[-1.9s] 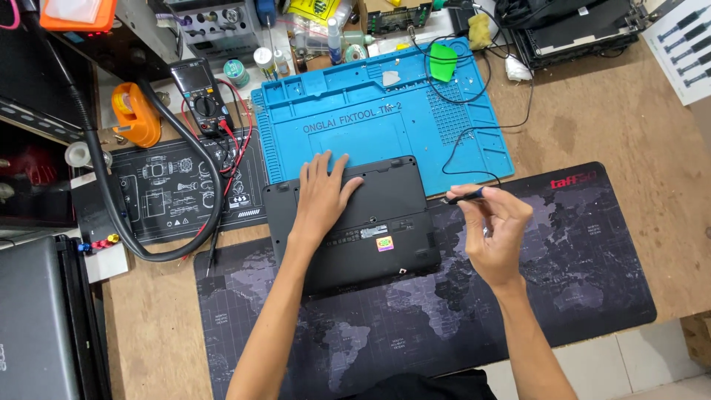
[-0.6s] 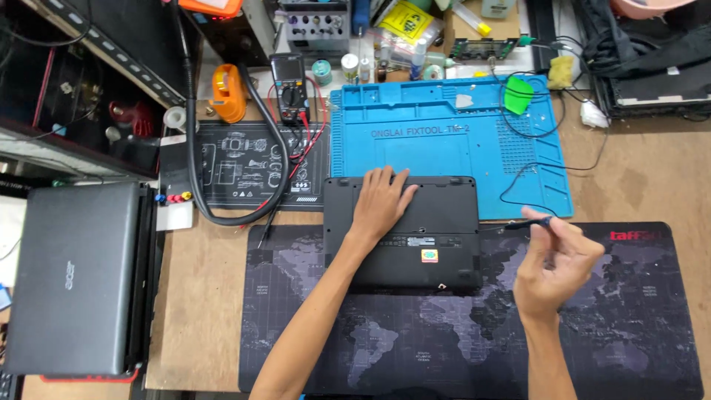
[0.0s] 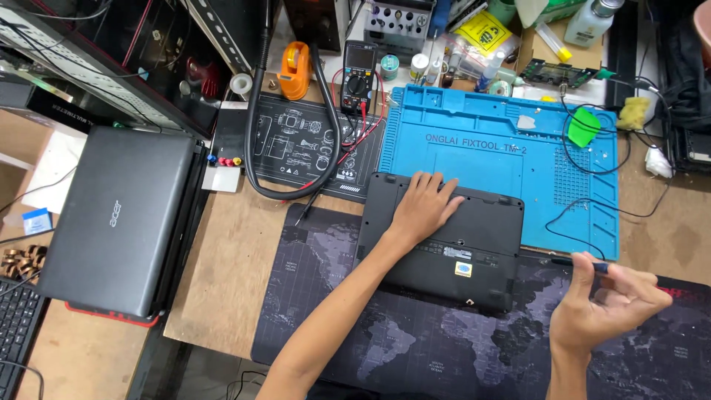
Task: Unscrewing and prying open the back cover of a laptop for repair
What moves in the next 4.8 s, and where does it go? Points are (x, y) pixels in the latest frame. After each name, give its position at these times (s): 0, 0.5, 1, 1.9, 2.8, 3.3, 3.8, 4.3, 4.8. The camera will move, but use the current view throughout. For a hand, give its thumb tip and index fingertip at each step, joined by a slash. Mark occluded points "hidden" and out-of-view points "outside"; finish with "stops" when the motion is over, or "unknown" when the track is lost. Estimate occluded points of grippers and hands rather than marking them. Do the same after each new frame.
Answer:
screwdriver with black and blue handle: (571, 262) (570, 256) (429, 192) (242, 188) (260, 185) (257, 183) (263, 189) (476, 225) (514, 283)
left hand: (461, 198)/(453, 181) (458, 201)/(456, 181) (399, 225)/(411, 222) (244, 189)/(257, 191) (256, 193)/(267, 191) (252, 191)/(265, 188) (260, 192)/(267, 189) (405, 230)/(388, 190) (368, 198)/(363, 180)
right hand: (583, 255)/(616, 273) (596, 257)/(615, 261) (439, 175)/(452, 174) (230, 109)/(231, 89) (239, 89)/(234, 93) (240, 95)/(231, 85) (288, 170)/(267, 137) (518, 197)/(487, 219) (556, 260)/(524, 279)

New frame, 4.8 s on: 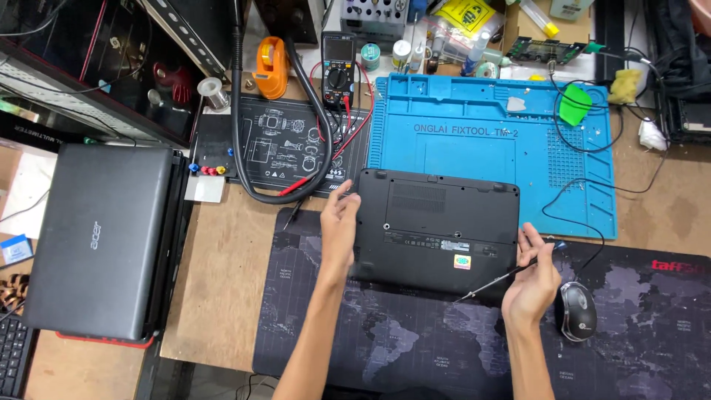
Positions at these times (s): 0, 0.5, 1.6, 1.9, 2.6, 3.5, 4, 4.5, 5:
black upside-down laptop: (434, 236) (444, 244) (448, 238) (447, 237) (442, 230) (451, 209) (460, 214) (462, 209) (444, 218)
screwdriver with black and blue handle: (512, 272) (524, 281) (524, 286) (524, 287) (536, 287) (572, 277) (586, 281) (596, 283) (548, 272)
left hand: (357, 198)/(350, 179) (350, 202)/(348, 193) (360, 190)/(363, 185) (362, 187)/(362, 181) (351, 181)/(359, 178) (356, 144)/(365, 146) (356, 146)/(365, 146) (356, 143)/(362, 151) (357, 166)/(359, 164)
right hand: (553, 246)/(522, 268) (574, 263)/(537, 277) (572, 268)/(531, 278) (571, 269)/(530, 284) (586, 271)/(542, 289) (624, 248)/(589, 276) (637, 247)/(605, 280) (649, 248)/(611, 283) (575, 239)/(556, 271)

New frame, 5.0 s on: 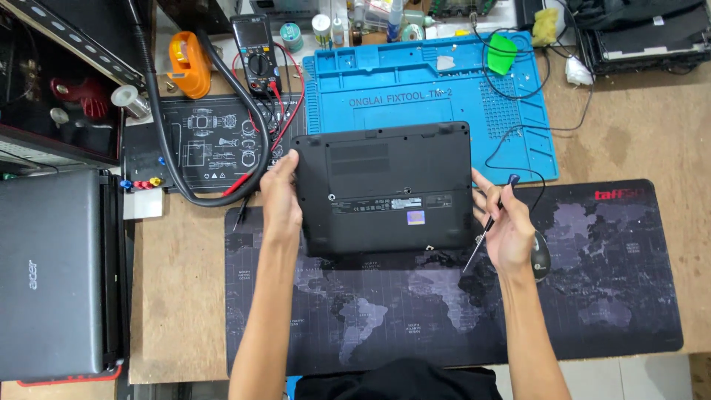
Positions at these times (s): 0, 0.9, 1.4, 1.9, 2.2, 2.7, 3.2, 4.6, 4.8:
black upside-down laptop: (384, 189) (374, 180) (356, 170) (356, 170) (356, 170) (366, 178) (376, 181) stops
screwdriver with black and blue handle: (491, 222) (453, 195) (366, 74) (339, 62) (353, 66) (419, 173) (429, 197) (413, 205) (420, 198)
left hand: (295, 153)/(297, 151) (303, 157)/(292, 142) (304, 161)/(287, 138) (298, 163)/(289, 140) (296, 164)/(289, 141) (350, 175)/(340, 156) (364, 181)/(364, 181) (356, 203)/(353, 205) (374, 223)/(371, 197)
right hand: (509, 186)/(499, 220) (467, 156)/(455, 190) (371, 78)/(371, 68) (337, 65)/(330, 59) (361, 72)/(356, 66) (436, 178)/(434, 173) (451, 204)/(449, 200) (413, 208)/(423, 199) (434, 199)/(484, 173)

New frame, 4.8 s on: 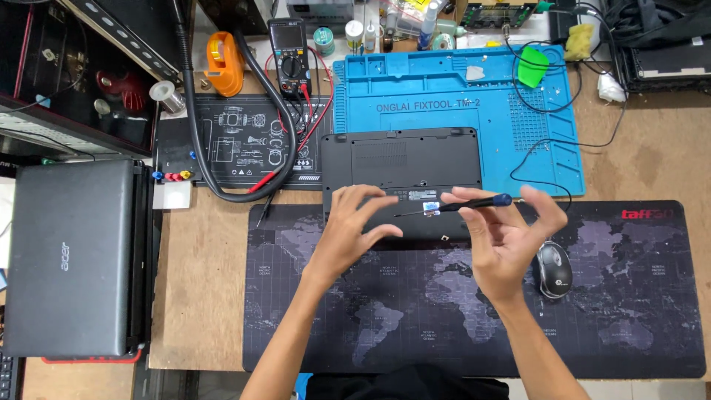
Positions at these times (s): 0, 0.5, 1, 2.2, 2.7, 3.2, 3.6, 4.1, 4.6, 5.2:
screwdriver with black and blue handle: (453, 207) (403, 242) (391, 239) (374, 265) (393, 259) (391, 250) (397, 246) (477, 214) (496, 219) (496, 240)
left hand: (400, 228)/(399, 202) (328, 193)/(336, 183) (307, 195)/(328, 184) (289, 197)/(320, 182) (344, 198)/(346, 188) (380, 184)/(383, 180) (381, 187)/(381, 187) (395, 210)/(391, 212) (409, 213)/(403, 213) (413, 213)/(408, 189)
right hand: (467, 209)/(522, 186) (401, 247)/(414, 237) (379, 251)/(381, 247) (364, 274)/(358, 279) (396, 270)/(399, 269) (383, 268)/(399, 260) (397, 258)/(407, 251) (506, 220)/(554, 220) (528, 226)/(574, 229) (506, 241)/(512, 273)

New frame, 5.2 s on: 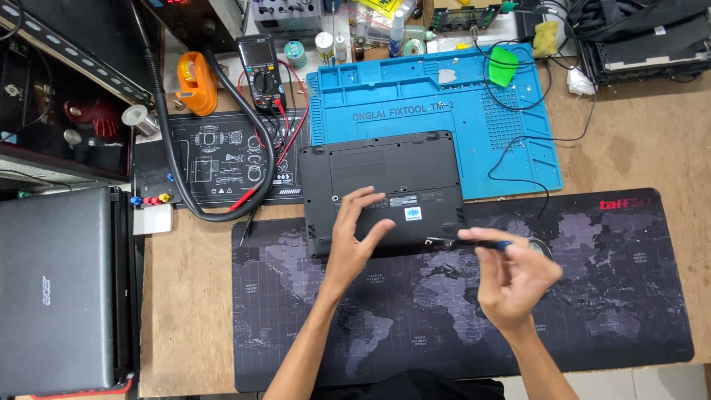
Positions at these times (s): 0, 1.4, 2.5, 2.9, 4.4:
screwdriver with black and blue handle: (471, 243) (457, 251) (457, 249) (449, 244) (440, 179)
left hand: (390, 221)/(384, 197) (366, 200)/(366, 199) (369, 201)/(369, 198) (370, 203)/(367, 196) (367, 196)/(366, 198)
right hand: (481, 244)/(490, 275) (462, 268)/(482, 258) (464, 257)/(483, 248) (448, 253)/(464, 244) (465, 171)/(503, 167)

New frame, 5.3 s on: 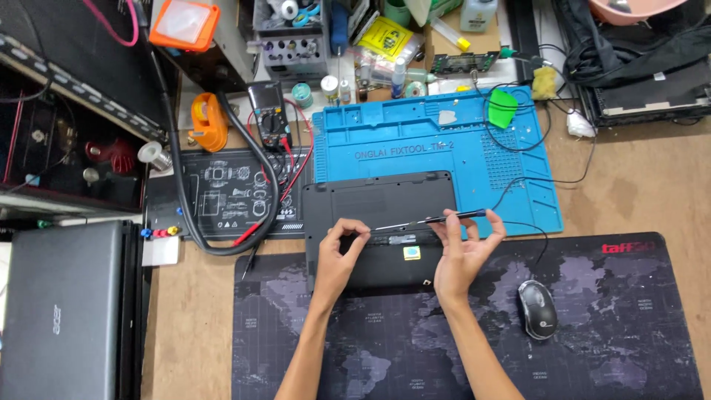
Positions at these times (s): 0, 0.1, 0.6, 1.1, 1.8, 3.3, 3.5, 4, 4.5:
screwdriver with black and blue handle: (433, 220) (431, 218) (426, 223) (427, 224) (457, 227) (458, 267) (459, 270) (448, 265) (435, 255)
left hand: (368, 235)/(366, 233) (364, 234)/(365, 233) (358, 236)/(360, 235) (361, 238)/(363, 237) (338, 233)/(313, 215) (294, 209)/(300, 196) (290, 215)/(296, 205) (290, 215)/(308, 204) (307, 207)/(313, 206)
right hand: (455, 217)/(491, 212) (453, 217)/(488, 211) (452, 220)/(486, 214) (453, 221)/(487, 216) (479, 220)/(511, 220) (469, 278)/(499, 301) (473, 284)/(502, 310) (447, 273)/(476, 292) (425, 261)/(455, 269)

